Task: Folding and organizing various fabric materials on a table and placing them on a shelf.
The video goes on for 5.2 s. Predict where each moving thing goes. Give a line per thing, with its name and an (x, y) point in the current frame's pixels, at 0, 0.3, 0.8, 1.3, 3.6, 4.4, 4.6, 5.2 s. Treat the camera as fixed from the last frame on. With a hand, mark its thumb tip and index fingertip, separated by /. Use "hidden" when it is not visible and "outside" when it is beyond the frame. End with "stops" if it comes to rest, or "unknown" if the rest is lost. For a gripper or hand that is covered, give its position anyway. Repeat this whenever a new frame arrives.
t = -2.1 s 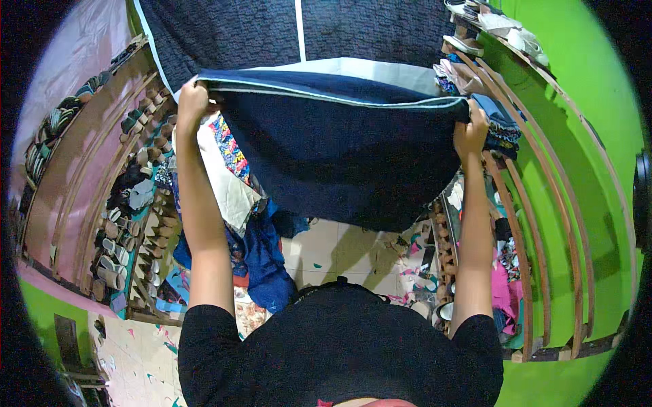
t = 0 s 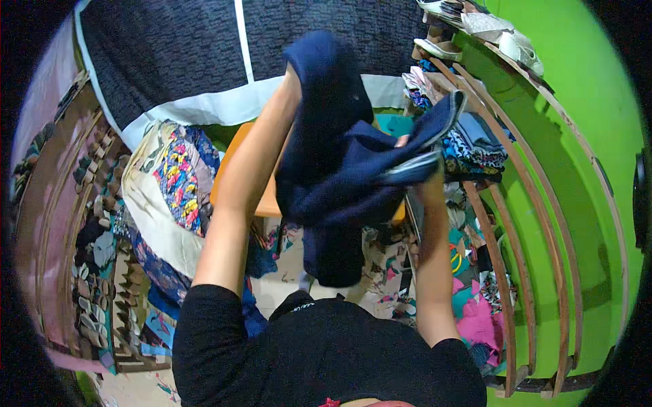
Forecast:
dark blue denim fabric: (338, 163) (336, 55) (324, 109) (314, 123) (304, 134) (312, 172) stops
left hand: (320, 61)/(331, 54) outside (283, 95)/(288, 81) (267, 108)/(269, 107) (234, 152)/(236, 153) (246, 209)/(243, 199) (245, 217)/(242, 206) (240, 219)/(234, 217)
right hand: (422, 147)/(410, 135) (358, 101)/(358, 90) (364, 80)/(361, 80) (380, 119)/(379, 114) (388, 172)/(389, 164) (373, 210)/(372, 212) (363, 176)/(371, 180) (362, 184)/(371, 186)

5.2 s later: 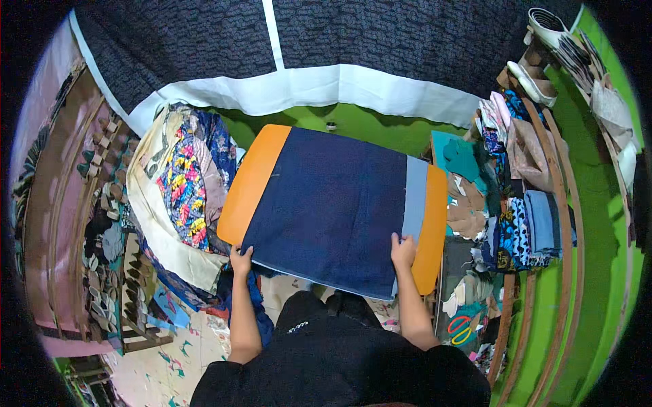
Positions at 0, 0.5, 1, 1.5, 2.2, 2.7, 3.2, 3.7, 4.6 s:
dark blue denim fabric: (334, 209) (338, 209) (329, 210) (294, 206) (314, 169) (373, 89) (352, 77) (279, 146) (313, 116)
left hand: (251, 248)/(244, 244) (255, 252)/(255, 254) (257, 251)/(258, 253) (257, 262)/(259, 264) (243, 153)/(248, 149) (282, 20)/(286, 23) (222, 34)/(219, 24) (283, 73)/(285, 79) (308, 127)/(297, 97)
right hand: (396, 236)/(406, 238) (387, 281)/(398, 285) (397, 262)/(404, 268) (275, 234)/(277, 222) (404, 200)/(411, 196) (471, 88)/(476, 85) (480, 123)/(488, 121) (301, 121)/(309, 100) (328, 66)/(334, 62)

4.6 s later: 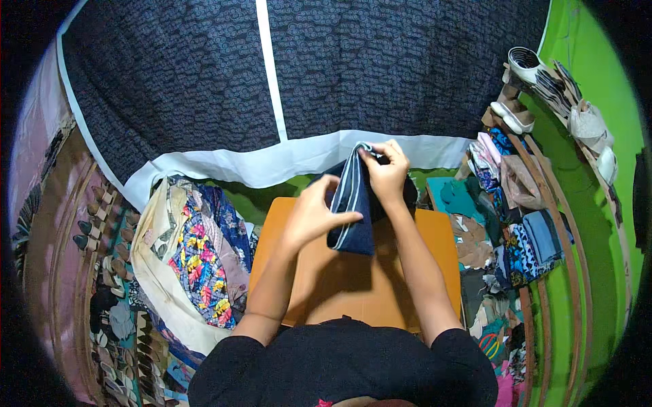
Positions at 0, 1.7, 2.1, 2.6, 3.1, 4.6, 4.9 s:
dark blue denim fabric: (357, 201) (392, 144) (387, 133) (383, 215) (360, 285) outside outside
left hand: (358, 215)/(337, 183) (353, 101)/(353, 101) (361, 79)/(355, 77) (312, 195)/(324, 185) (288, 317)/(311, 315) outside unknown
right hand: (363, 151)/(368, 146) (439, 117)/(455, 111) (436, 105)/(437, 100) (474, 202)/(456, 202) (397, 324)/(399, 329) outside unknown

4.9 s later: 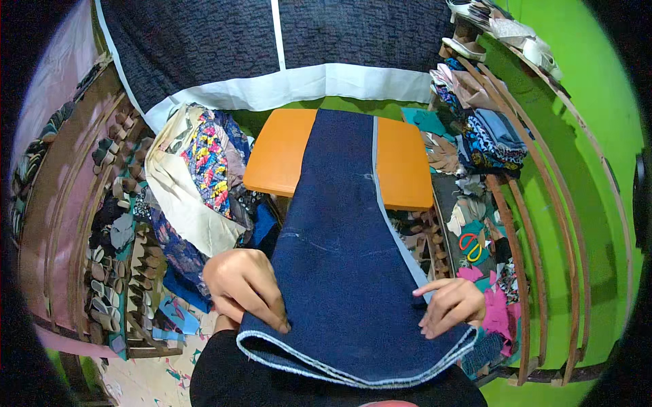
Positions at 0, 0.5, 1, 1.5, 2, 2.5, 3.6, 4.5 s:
dark blue denim fabric: (344, 239) (346, 197) (342, 211) (341, 242) (344, 222) (345, 163) (348, 128) (351, 151)
left hand: (255, 322)/(281, 326) (325, 239)/(339, 231) (329, 294)/(331, 287) (356, 219)/(363, 212) (347, 294)/(355, 291) (339, 163)/(339, 150) (335, 142)/(339, 133) (328, 123)/(337, 122)
right hand: (466, 335)/(435, 334) (407, 259)/(429, 188) (376, 302)/(369, 283) (373, 357)/(355, 349) (396, 286)/(375, 280) (377, 145)/(357, 135) (357, 82)/(360, 81) (370, 135)/(377, 137)

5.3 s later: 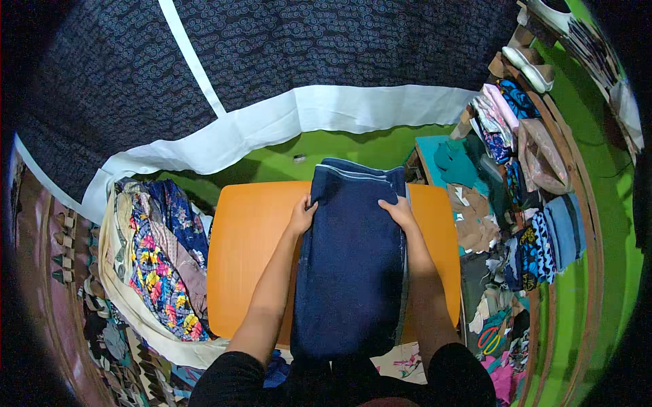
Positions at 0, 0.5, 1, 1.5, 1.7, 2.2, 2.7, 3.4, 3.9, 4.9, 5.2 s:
dark blue denim fabric: (352, 259) (351, 257) (351, 260) (354, 266) (353, 271) (355, 275) (355, 298) outside (381, 353) (362, 285) (370, 284)
left hand: (317, 204)/(311, 206) (314, 197)/(313, 200) (320, 191)/(308, 194) (331, 308)/(320, 284) (320, 311)/(309, 288) (304, 354)/(293, 342) (311, 360)/(303, 353) outside (310, 370)/(306, 363) (324, 253)/(313, 243) (330, 240)/(318, 225)
right hand: (380, 201)/(385, 198) (383, 200)/(395, 191) (384, 187)/(398, 186) (365, 263)/(374, 244) (377, 269)/(389, 252) (382, 337)/(397, 333) (378, 359)/(381, 349) outside (443, 351)/(448, 346) (380, 246)/(386, 225) (405, 234)/(406, 219)

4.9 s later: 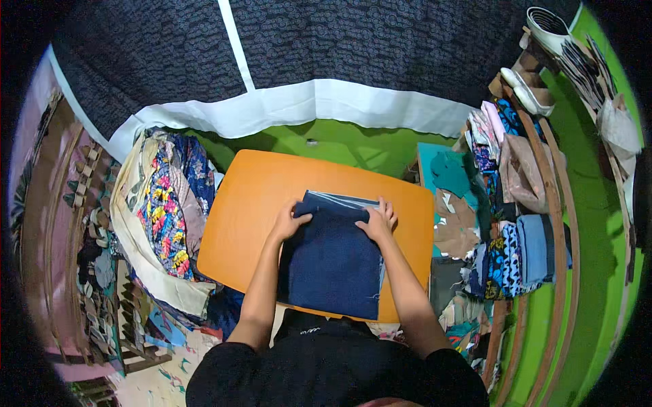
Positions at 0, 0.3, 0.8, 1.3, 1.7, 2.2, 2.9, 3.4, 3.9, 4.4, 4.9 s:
dark blue denim fabric: (334, 254) (338, 249) (334, 245) (336, 246) (337, 203) (326, 253) (329, 230) (334, 224) (333, 230) (342, 261) (455, 320)
left hand: (307, 217)/(300, 208) (310, 201)/(304, 188) (314, 252)/(300, 232) (304, 233)/(286, 226) (302, 196)/(303, 186) (276, 263)/(290, 257) (287, 227)/(289, 227) (298, 214)/(291, 213) (302, 230)/(302, 229) (305, 253)/(326, 245) (493, 246)/(485, 249)
right hand: (358, 224)/(367, 207) (377, 213)/(382, 201) (363, 246)/(375, 227) (368, 234)/(394, 236) (378, 201)/(386, 196) (365, 273)/(361, 268) (359, 243)/(365, 243) (370, 231)/(384, 225) (331, 220)/(348, 195) (358, 265)/(369, 218) (465, 334)/(479, 314)

